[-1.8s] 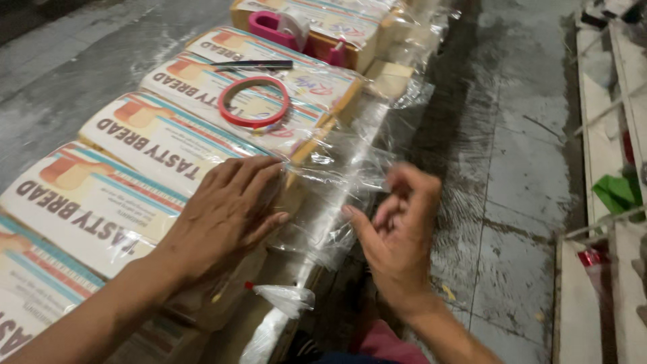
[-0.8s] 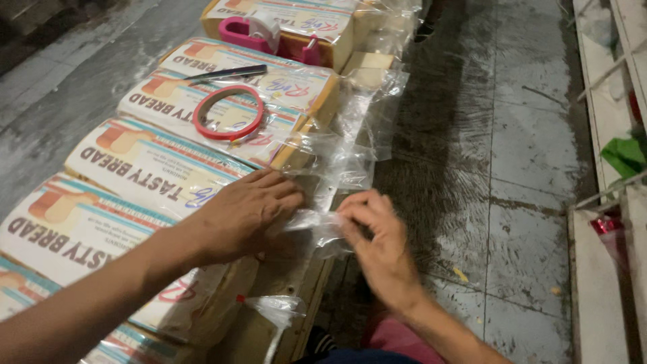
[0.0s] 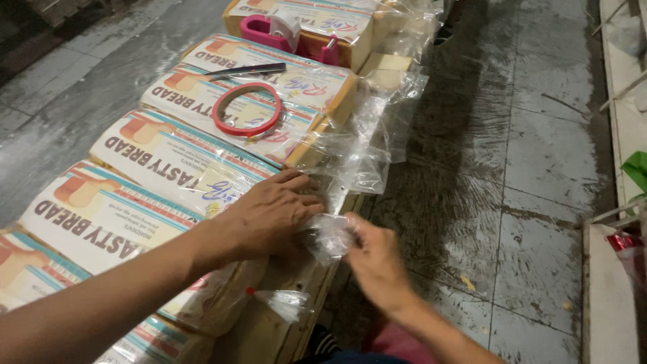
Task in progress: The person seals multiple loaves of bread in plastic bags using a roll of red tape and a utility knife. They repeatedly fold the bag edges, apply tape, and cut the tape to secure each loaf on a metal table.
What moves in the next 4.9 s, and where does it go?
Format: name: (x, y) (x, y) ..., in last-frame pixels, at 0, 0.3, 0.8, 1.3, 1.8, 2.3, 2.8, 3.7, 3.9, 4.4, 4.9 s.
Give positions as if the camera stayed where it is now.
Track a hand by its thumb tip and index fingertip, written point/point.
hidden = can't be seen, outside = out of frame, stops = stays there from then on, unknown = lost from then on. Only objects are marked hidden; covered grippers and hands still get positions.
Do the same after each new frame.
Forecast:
bagged bread loaf: (190, 164) (177, 160) (178, 151) (183, 163) (182, 159) (185, 161) stops
left hand: (299, 255)/(319, 216) (302, 236)/(306, 220) (299, 231)/(302, 217) (309, 243)/(310, 209) (302, 230)/(306, 216) (306, 223)/(304, 217) (304, 227)/(302, 219) (299, 230)/(292, 230) (304, 229)/(304, 223) (286, 226)/(300, 219) (287, 228)/(298, 231)
right hand: (337, 236)/(330, 227) (349, 257)/(359, 233) (357, 254)/(367, 241) (328, 238)/(332, 229) (318, 223)/(316, 236) (327, 236)/(328, 216) (320, 226)/(329, 237) (318, 230)/(323, 230) (315, 229)/(315, 238) (326, 243)/(317, 214) (316, 230)/(309, 230)

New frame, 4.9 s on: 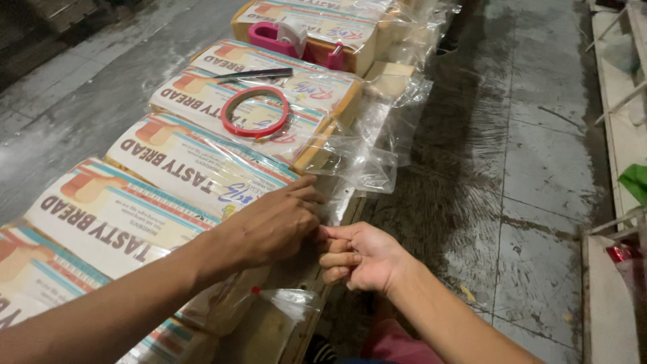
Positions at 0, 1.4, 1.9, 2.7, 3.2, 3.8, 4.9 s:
red tape roll: (255, 111) (255, 111) (266, 158) (389, 256) (375, 259) (371, 264) (324, 335)
bagged bread loaf: (204, 169) (241, 187) (228, 225) (299, 253) (309, 249) (309, 243) (306, 241)
left hand: (297, 236)/(308, 239) (306, 256)/(309, 249) (302, 269)/(308, 261) (370, 308)/(362, 306) (381, 301)/(367, 317) (379, 302)/(369, 303) (383, 299)/(376, 297)
right hand: (325, 239)/(318, 239) (353, 269)/(366, 280) (292, 163)/(283, 157) (395, 264)/(402, 257) (373, 274)/(379, 268) (381, 259)/(367, 257) outside

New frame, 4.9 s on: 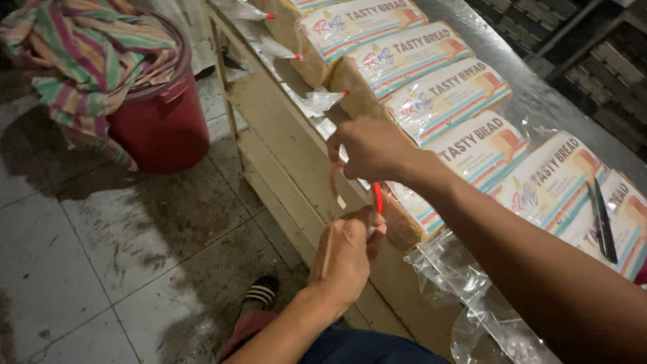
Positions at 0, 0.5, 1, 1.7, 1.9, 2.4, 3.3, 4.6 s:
red tape roll: (357, 192) (421, 237) (379, 245) (379, 203) (406, 249) (394, 267) (378, 254) (439, 263)
iridescent utility knife: (603, 219) (603, 219) (603, 219) (603, 219) (603, 219) (603, 219) hidden (481, 177)
left hand: (371, 233)/(376, 226) (378, 229)/(376, 219) (374, 229)/(373, 221) (373, 229)/(378, 223) (373, 223)/(376, 220) (387, 229)/(378, 229) (390, 255)/(353, 216) (468, 244)/(458, 232)
right hand: (344, 175)/(337, 159) (437, 270)/(452, 264) (398, 276)/(401, 269) (396, 228)/(408, 216) (423, 289)/(425, 267) (403, 305)/(408, 283) (466, 222)/(450, 208) (499, 186)/(483, 188)

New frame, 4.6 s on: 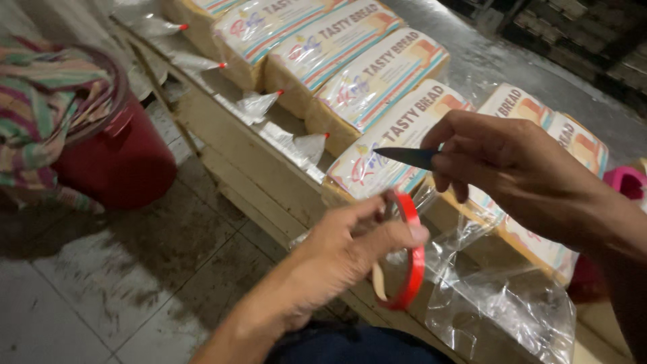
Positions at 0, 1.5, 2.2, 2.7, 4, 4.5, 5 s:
red tape roll: (398, 250) (492, 152) (502, 174) (502, 174) (457, 77) (432, 61) (432, 61)
iridescent utility knife: (414, 158) (523, 183) (568, 178) (556, 174) stops
bagged bread loaf: (399, 142) (390, 134) (442, 105) (447, 93) stops
bagged bread loaf: (495, 126) (495, 126) (495, 126) (495, 126) (484, 148) (481, 148) (512, 125)
left hand: (411, 234)/(409, 215) (338, 204)/(322, 207) (403, 168)/(387, 166) (405, 196)/(451, 172) (444, 77)/(449, 73) (506, 131)/(542, 113) (458, 204)/(520, 206)
right hand: (435, 162)/(423, 166) (485, 174)/(500, 173) (569, 218)/(561, 215) (422, 254)/(445, 248) (461, 232)/(462, 232) (470, 217)/(455, 213) (448, 253)/(457, 273)

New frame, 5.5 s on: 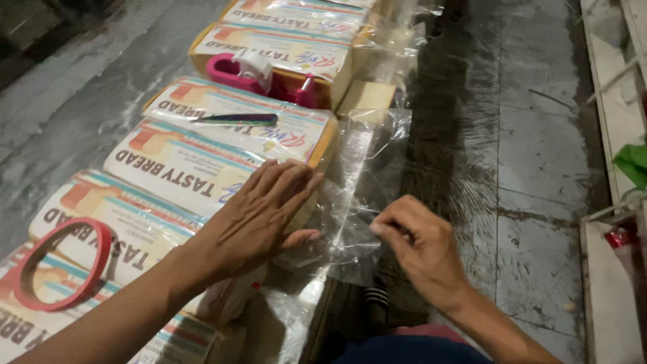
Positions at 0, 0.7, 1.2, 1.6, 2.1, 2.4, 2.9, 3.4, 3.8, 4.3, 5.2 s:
bagged bread loaf: (207, 177) (219, 180) (218, 177) (213, 173) (210, 176) (215, 176) (228, 183) (218, 181) (223, 180) (227, 180) (228, 187)
left hand: (322, 233)/(321, 170) (325, 226)/(327, 219) (322, 229)/(325, 226) (328, 232)/(326, 225) (326, 239)/(331, 223) (336, 244)/(347, 215) (327, 254)/(341, 226) (336, 238)/(333, 225) (330, 236)/(333, 223) (335, 238)/(328, 233) (338, 238)/(338, 231)
right hand: (377, 226)/(377, 226) (349, 240)/(363, 215) (343, 240)/(355, 227) (373, 258)/(387, 232) (355, 270)/(365, 230) (346, 243)/(353, 200) (359, 238)/(368, 248) (350, 254)/(352, 202) (352, 252)/(364, 240) (350, 236)/(350, 246) (350, 241)/(353, 251)

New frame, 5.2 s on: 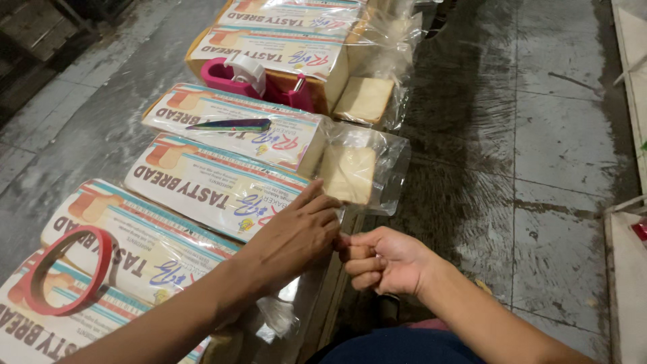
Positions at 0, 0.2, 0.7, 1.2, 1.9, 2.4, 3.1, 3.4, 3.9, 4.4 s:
red tape roll: (67, 271) (67, 271) (67, 271) (67, 271) (67, 271) (67, 271) (64, 321) (345, 269) (361, 241) (361, 250)
bagged bread loaf: (220, 190) (219, 184) (219, 184) (217, 181) (240, 178) (230, 217) (256, 239) (228, 226) (233, 218) (232, 223)
left hand: (332, 240)/(332, 232) (319, 248)/(329, 238) (326, 245)/(333, 235) (326, 247)/(330, 237) (322, 233)/(343, 239) (316, 270)/(324, 260) (326, 270)/(338, 264) (317, 280)/(317, 262) (318, 272)/(325, 264) (318, 278)/(314, 266)
right hand: (345, 242)/(349, 252) (345, 237)/(344, 238) (344, 241)/(339, 234) (354, 241)/(342, 217) (344, 221)/(351, 233) (378, 302)/(407, 299) (86, 316)/(90, 315) (357, 242)/(355, 251) (378, 199)/(363, 223) (380, 220)/(372, 224)

